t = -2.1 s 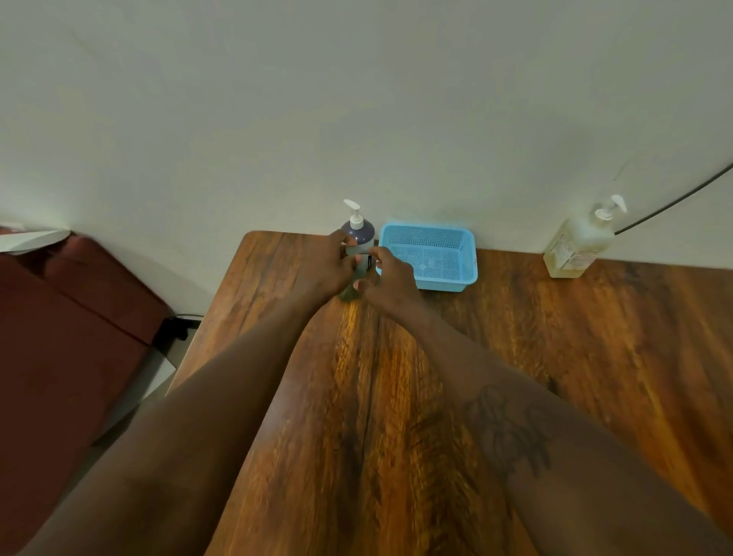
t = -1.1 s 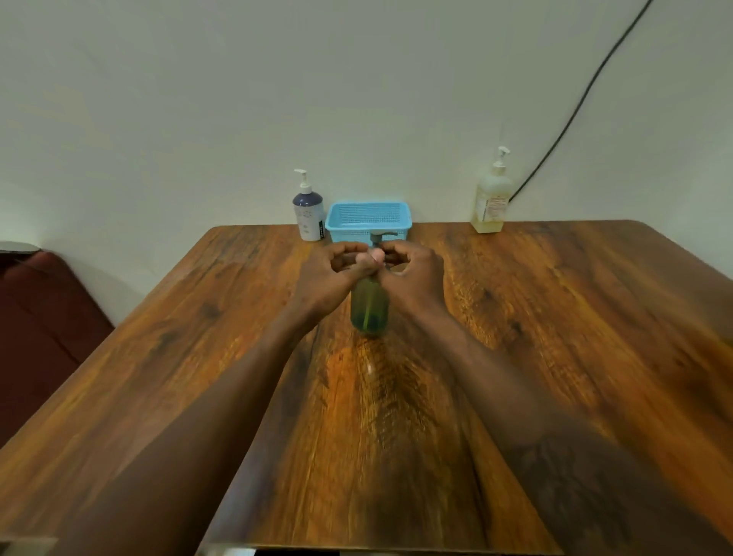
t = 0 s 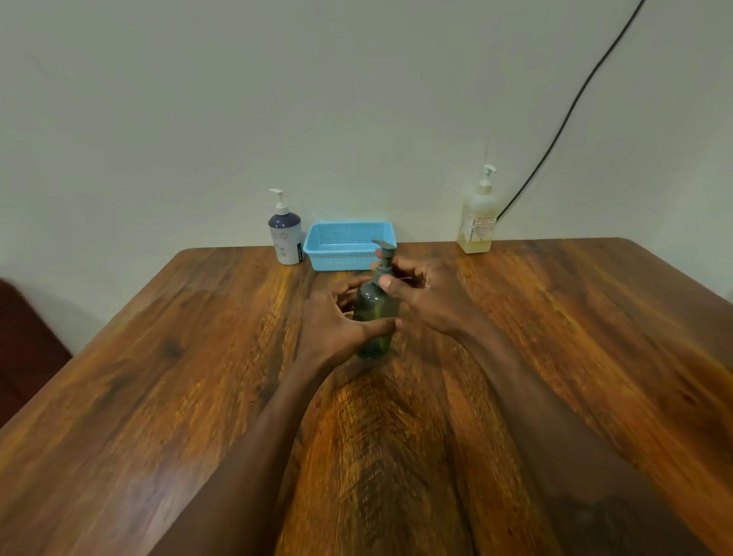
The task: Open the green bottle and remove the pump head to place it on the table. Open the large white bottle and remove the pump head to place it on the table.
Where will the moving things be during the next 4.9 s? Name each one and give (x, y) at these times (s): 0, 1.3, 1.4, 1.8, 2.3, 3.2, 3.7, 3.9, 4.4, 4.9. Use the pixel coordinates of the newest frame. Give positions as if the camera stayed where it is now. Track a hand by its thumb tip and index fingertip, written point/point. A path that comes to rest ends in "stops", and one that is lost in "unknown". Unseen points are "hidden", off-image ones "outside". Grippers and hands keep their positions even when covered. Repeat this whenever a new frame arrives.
dark green translucent bottle: (374, 316) (359, 344) (357, 339) (340, 358) (310, 379) (319, 394) (320, 402) (335, 412) stops
green pump head with yellow tube: (385, 259) (394, 291) (392, 291) (416, 276) (439, 282) (381, 400) (382, 402) (377, 393) stops
left hand: (399, 321)/(371, 273) (386, 359)/(360, 298) (382, 352)/(361, 294) (357, 366)/(342, 310) (333, 381)/(311, 324) (342, 399)/(312, 335) (352, 398)/(314, 321) (378, 349)/(336, 278) (474, 257)/(439, 219) (483, 230)/(456, 206)
right hand: (375, 279)/(374, 260) (363, 301)/(385, 297) (373, 312)/(382, 283) (411, 297)/(425, 261) (435, 298)/(447, 277) (370, 390)/(388, 397) (376, 388)/(393, 391) (394, 357)/(410, 346) (473, 252)/(498, 245) (486, 225)/(505, 220)

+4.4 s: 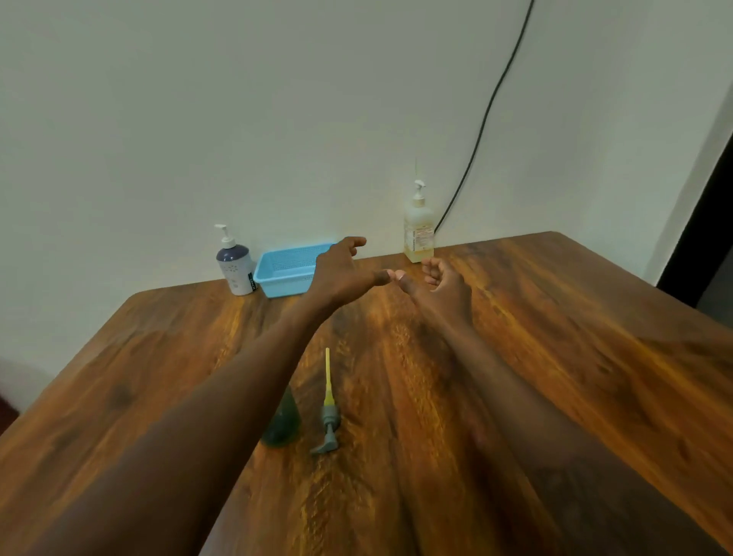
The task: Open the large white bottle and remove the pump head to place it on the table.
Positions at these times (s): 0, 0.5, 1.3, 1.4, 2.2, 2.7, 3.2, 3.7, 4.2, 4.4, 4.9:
large white labelled bottle: (419, 233) (419, 233) (425, 243) (430, 245) (387, 326) (361, 353) (382, 373) (383, 368) (382, 362) (383, 364) (385, 370)
white pump head with tube: (418, 195) (418, 195) (418, 195) (418, 200) (371, 243) (357, 262) (378, 284) (386, 287) (389, 282) (381, 282) (386, 290)
left hand: (400, 270)/(368, 238) (420, 240)/(394, 221) (417, 225)/(416, 233) (408, 217)/(415, 235) (389, 292)/(379, 284) (375, 334)/(351, 298) (390, 357)/(375, 320) (401, 352)/(375, 311) (406, 343)/(371, 306) (404, 343)/(370, 310) (406, 349)/(377, 318)
right hand: (397, 265)/(424, 255) (422, 236)/(440, 229) (431, 228)/(440, 229) (433, 225)/(442, 230) (399, 287)/(393, 278) (371, 275)/(369, 266) (360, 300)/(376, 292) (358, 298)/(386, 290) (364, 291)/(396, 254) (379, 288)/(399, 229) (379, 310)/(381, 234)

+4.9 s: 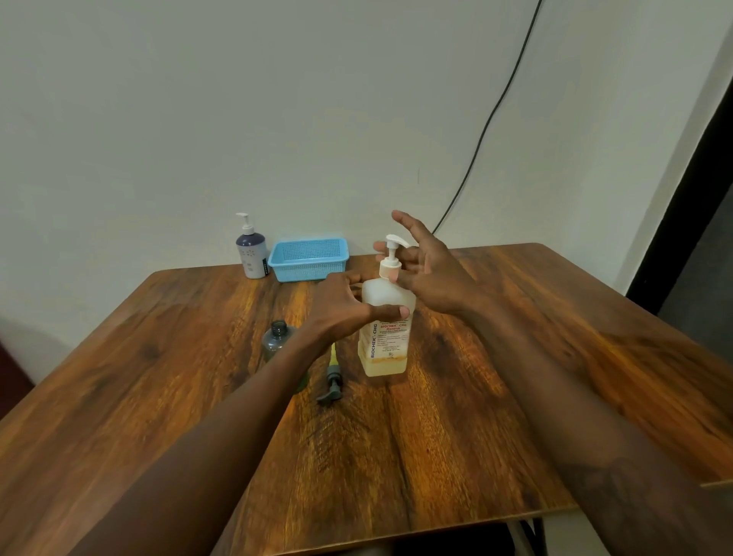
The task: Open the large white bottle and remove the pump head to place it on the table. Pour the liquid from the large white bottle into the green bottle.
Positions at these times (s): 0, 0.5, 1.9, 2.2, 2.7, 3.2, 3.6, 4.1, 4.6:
dark green translucent bottle: (279, 347) (279, 347) (279, 347) (279, 347) (279, 347) (279, 347) (266, 355) (267, 325) (239, 329)
large white labelled bottle: (386, 326) (387, 326) (384, 330) (387, 330) (387, 331) (388, 329) (385, 330) (365, 331) (347, 306)
white pump head with tube: (392, 259) (392, 251) (431, 317) (430, 356) (420, 371) stops
left hand: (404, 307)/(382, 287) (404, 309)/(380, 287) (395, 323)/(368, 292) (398, 324)/(371, 294) (393, 325)/(368, 283) (315, 327)/(290, 276) (306, 369)/(283, 333) (320, 340)/(291, 306) (312, 345)/(289, 299)
right hand: (385, 278)/(390, 220) (384, 267)/(396, 229) (420, 317)/(430, 315) (420, 347)/(426, 342) (409, 346)/(418, 313) (375, 337)/(394, 285) (372, 334)/(392, 290) (342, 333)/(364, 286) (328, 325)/(333, 277)

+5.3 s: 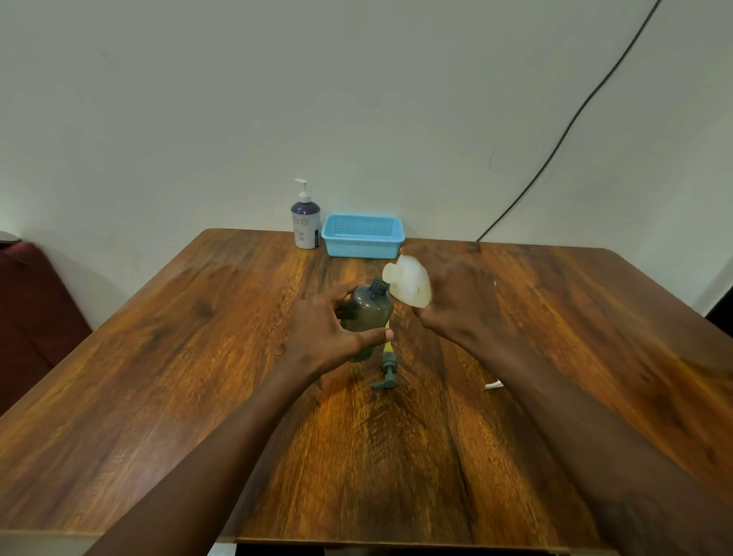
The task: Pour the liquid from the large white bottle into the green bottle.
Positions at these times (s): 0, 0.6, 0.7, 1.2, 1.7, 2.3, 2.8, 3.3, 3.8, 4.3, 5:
dark green translucent bottle: (366, 318) (374, 320) (376, 321) (380, 324) (382, 327) (382, 329) (382, 330) stops
large white labelled bottle: (421, 285) (430, 288) (431, 288) (436, 288) (439, 288) stops
left hand: (389, 330)/(364, 279) (397, 335)/(372, 281) (399, 336)/(373, 280) (401, 337)/(372, 282) (404, 340)/(375, 286) (403, 342)/(374, 288) (403, 344)/(375, 290) stops
right hand: (412, 306)/(410, 251) (420, 308)/(417, 249) (423, 309)/(418, 249) (428, 310)/(422, 249) (432, 311)/(426, 250) (433, 311)/(427, 249) (434, 312)/(427, 251) (438, 313)/(428, 251) stops

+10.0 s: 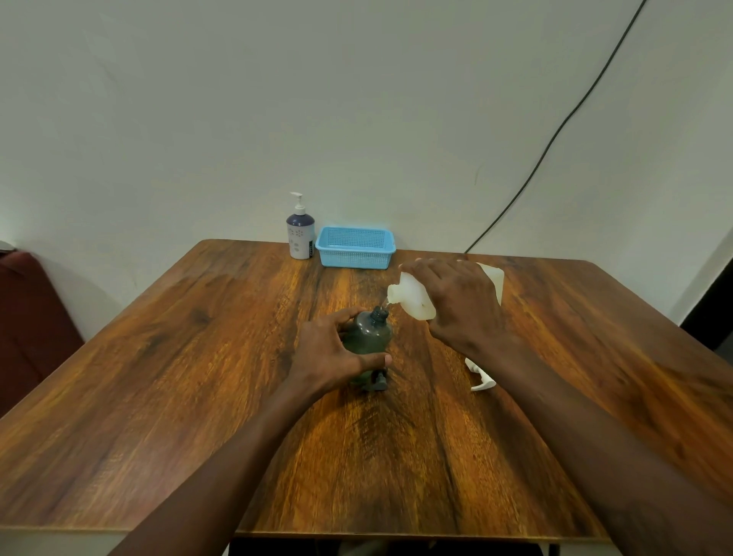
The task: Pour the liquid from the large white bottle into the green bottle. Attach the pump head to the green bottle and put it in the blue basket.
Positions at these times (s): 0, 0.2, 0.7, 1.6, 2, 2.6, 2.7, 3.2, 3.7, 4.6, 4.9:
dark green translucent bottle: (366, 342) (367, 342) (365, 343) (365, 343) (365, 344) (366, 344) (367, 344) (366, 344) (352, 343) (325, 349) (309, 350)
green pump head with yellow tube: (378, 378) (378, 378) (378, 378) (378, 378) (378, 378) (378, 378) (378, 378) (378, 378) (378, 378) (378, 378) (354, 362)
large white labelled bottle: (429, 295) (430, 295) (428, 295) (428, 296) (428, 296) (428, 297) (428, 298) (424, 304) (432, 325) (434, 316) (434, 316)
left hand: (390, 357)/(365, 305) (391, 358)/(367, 305) (390, 357)/(370, 305) (390, 359)/(368, 304) (390, 359)/(369, 307) (389, 360)/(367, 310) (389, 361)/(368, 311) (392, 361)/(371, 307) (377, 357)/(349, 310) (349, 359)/(321, 316) (332, 359)/(304, 317)
right hand: (430, 328)/(413, 269) (430, 327)/(413, 269) (427, 327)/(410, 270) (427, 328)/(408, 271) (427, 327)/(408, 272) (426, 326)/(408, 271) (425, 326)/(409, 271) (409, 325)/(410, 272) (410, 327)/(436, 281) (382, 366)/(359, 350) (368, 364)/(347, 348)

